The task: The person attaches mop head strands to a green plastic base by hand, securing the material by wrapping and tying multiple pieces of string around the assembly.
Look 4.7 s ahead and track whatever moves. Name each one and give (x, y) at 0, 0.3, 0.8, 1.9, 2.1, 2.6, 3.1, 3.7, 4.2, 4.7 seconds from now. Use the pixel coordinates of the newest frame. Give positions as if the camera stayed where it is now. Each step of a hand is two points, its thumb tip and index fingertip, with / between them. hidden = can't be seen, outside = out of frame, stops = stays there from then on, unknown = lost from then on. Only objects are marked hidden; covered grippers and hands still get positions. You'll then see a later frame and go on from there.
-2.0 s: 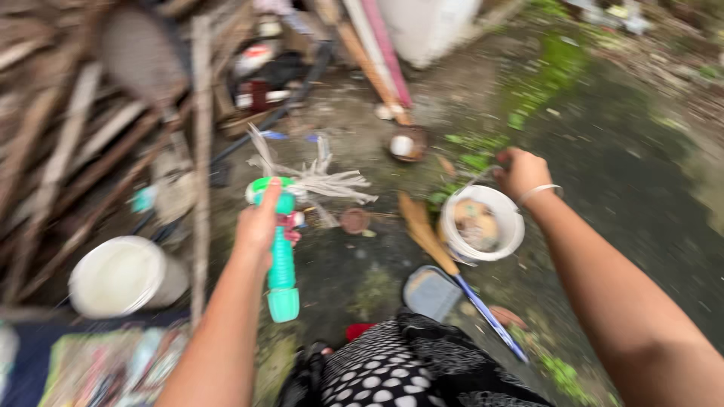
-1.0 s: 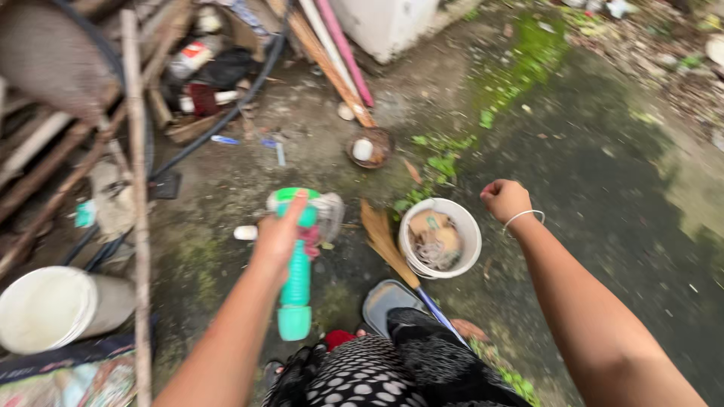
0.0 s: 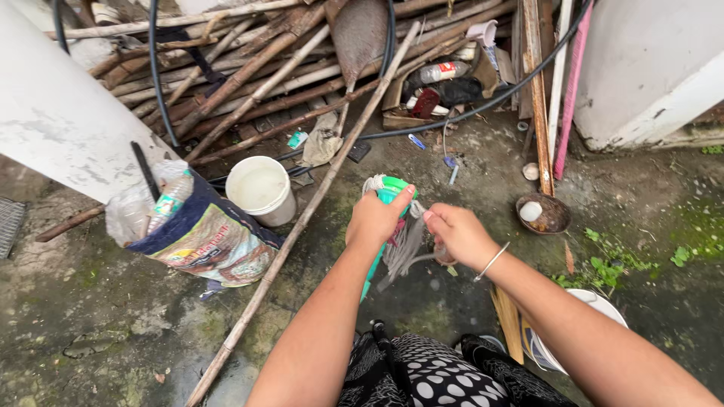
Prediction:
green plastic mop head with grey strands: (384, 224) (373, 200) (350, 188) (327, 204) (338, 191) (373, 195) (350, 241) (440, 236) (500, 263) (481, 262)
loose grey mop strand: (428, 232) (424, 220) (435, 198) (416, 233) (421, 228) (406, 205) (434, 195) (576, 249) (687, 353) (637, 349)
left hand: (413, 190)/(388, 206) (399, 172)/(372, 193) (368, 147)/(354, 177) (350, 166)/(344, 199) (354, 153)/(330, 174) (390, 167)/(367, 183) (357, 200)/(352, 228) (465, 195)/(455, 218) (535, 219)/(523, 242) (513, 219)/(498, 240)
right hand: (427, 217)/(434, 231) (424, 218)/(431, 232) (446, 208)/(458, 224) (451, 189)/(442, 206) (438, 209)/(439, 220) (405, 195)/(410, 194) (440, 153)/(440, 160) (661, 238)/(668, 239) (717, 322)/(721, 328) (675, 356)/(683, 358)

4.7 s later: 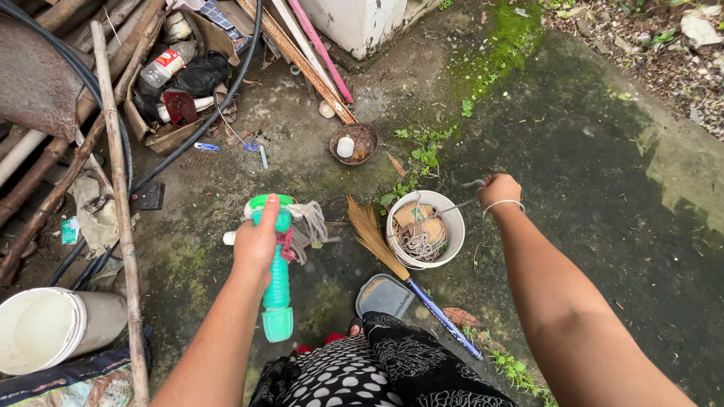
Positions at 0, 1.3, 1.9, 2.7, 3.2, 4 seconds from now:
green plastic mop head with grey strands: (275, 251) (245, 250) (233, 266) (218, 236) (243, 238) (277, 244)
left hand: (271, 196)/(281, 218) (248, 199)/(242, 225) (198, 210)/(243, 239) (251, 231)/(235, 215) (249, 238)/(239, 223) (273, 234)/(255, 235)
right hand: (481, 192)/(485, 189) (278, 210)/(279, 211) (269, 230)/(259, 210) (265, 208)/(251, 206) (268, 205)/(258, 204) (268, 199)/(269, 205)

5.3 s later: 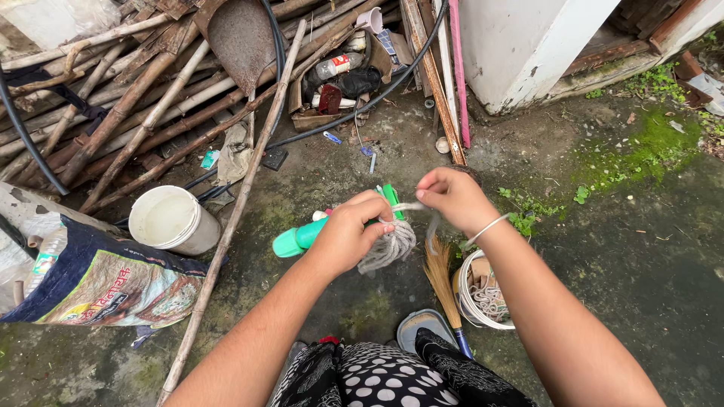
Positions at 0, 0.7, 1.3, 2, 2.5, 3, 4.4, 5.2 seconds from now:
green plastic mop head with grey strands: (356, 224) (377, 221) (361, 288) (422, 263) (389, 211) (367, 217) (335, 222) (348, 219)
loose grey mop strand: hidden hidden hidden hidden (409, 147) (422, 161) (530, 141) (390, 224)
left hand: (390, 231)/(385, 221) (386, 208)/(378, 205) (381, 260)/(375, 255) (330, 152)/(332, 177) (365, 216)/(348, 220) (390, 223)/(363, 214) (347, 238)/(341, 229) (344, 238)/(332, 222)
right hand: (416, 195)/(420, 193) (398, 213)/(393, 203) (400, 261)/(395, 259) (417, 189)/(420, 201) (434, 122)/(433, 142) (444, 132)/(439, 146) (562, 80)/(580, 77) (377, 188)/(380, 189)

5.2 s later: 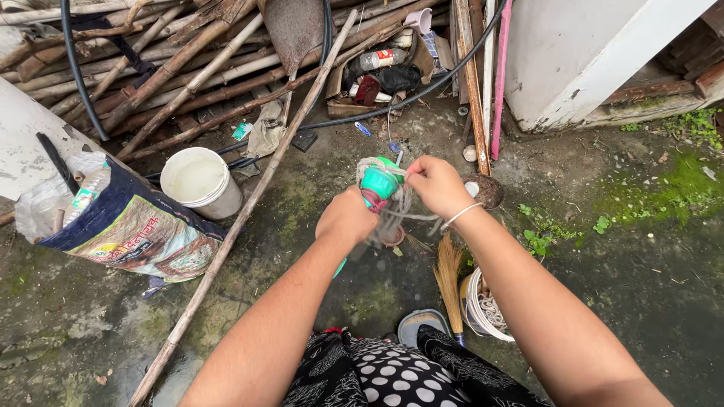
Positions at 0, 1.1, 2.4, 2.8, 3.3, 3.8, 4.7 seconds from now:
green plastic mop head with grey strands: (373, 201) (311, 170) (293, 182) (260, 173) (294, 201) (229, 246) (231, 347)
loose grey mop strand: (414, 213) (377, 189) (397, 207) (440, 219) (412, 190) (344, 225) (314, 343)
left hand: (368, 219)/(357, 202) (326, 183)/(307, 182) (302, 191)/(282, 192) (270, 174)/(259, 184) (309, 212)/(303, 214) (252, 247)/(242, 246) (249, 340)/(236, 337)
right hand: (407, 176)/(409, 177) (388, 207)/(407, 219) (451, 238)/(476, 255) (469, 208)/(477, 208) (421, 182)/(426, 174) (357, 209)/(361, 207) (326, 326)/(328, 315)

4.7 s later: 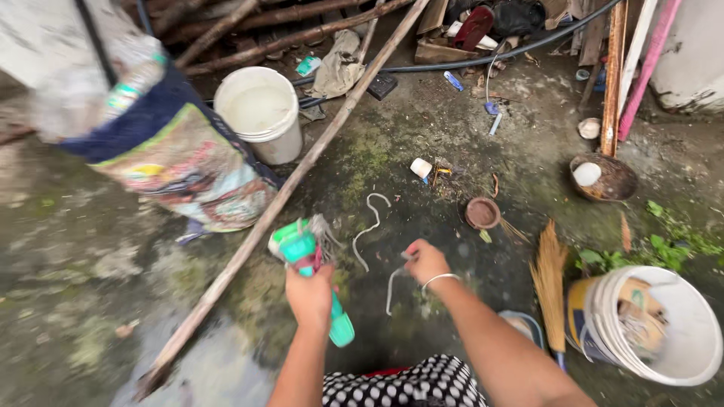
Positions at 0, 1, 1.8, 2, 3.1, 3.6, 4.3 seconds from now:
green plastic mop head with grey strands: (310, 269) (307, 255) (359, 242) (380, 234) (493, 183) (569, 116) (492, 81)
loose grey mop strand: (393, 283) (373, 232) (473, 181) (564, 173) hidden hidden hidden
loose grey mop strand: (369, 228) (390, 199) (467, 188) (581, 177) hidden hidden hidden
left hand: (331, 264)/(315, 258) (322, 250)/(314, 250) (375, 237)/(362, 230) (398, 232)/(385, 229) (521, 189)/(506, 186) (571, 143)/(557, 131) (498, 106)/(473, 80)
right hand: (408, 265)/(411, 254) (394, 236)/(394, 226) (511, 177)/(509, 171) (590, 180)/(587, 174) outside (680, 198)/(667, 191) (550, 17)/outside

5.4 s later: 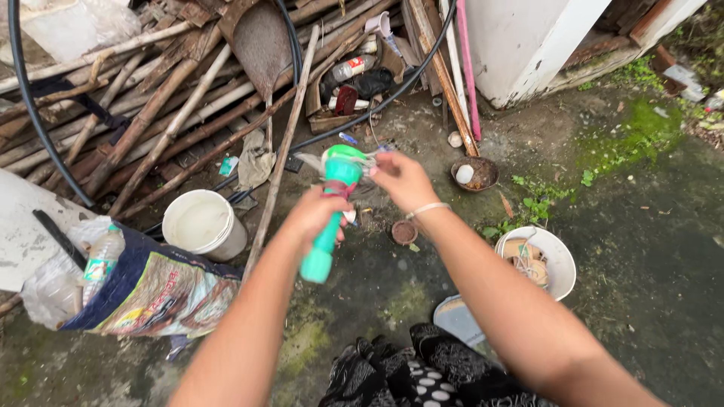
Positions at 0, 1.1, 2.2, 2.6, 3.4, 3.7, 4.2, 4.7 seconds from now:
green plastic mop head with grey strands: (336, 194) (330, 211) (460, 223) (484, 235) (513, 225) (510, 221) (483, 214) (468, 204)
loose grey mop strand: (362, 161) (358, 209) (583, 264) (581, 261) hidden hidden hidden hidden
loose grey mop strand: hidden hidden hidden hidden (547, 203) (535, 200) (523, 201) (558, 183)
left hand: (350, 206)/(344, 198) (351, 204)/(345, 200) (478, 231)/(471, 228) (505, 240)/(493, 234) (535, 234)/(524, 225) (530, 232)/(517, 219) (500, 219)/(486, 211) (484, 212)/(480, 207)
right hand: (372, 172)/(376, 157) (353, 153)/(361, 174) (611, 235)/(618, 230) (589, 259)/(596, 245) (540, 210)/(545, 195) (542, 206)/(548, 203) (523, 211)/(526, 225) (576, 192)/(570, 187)

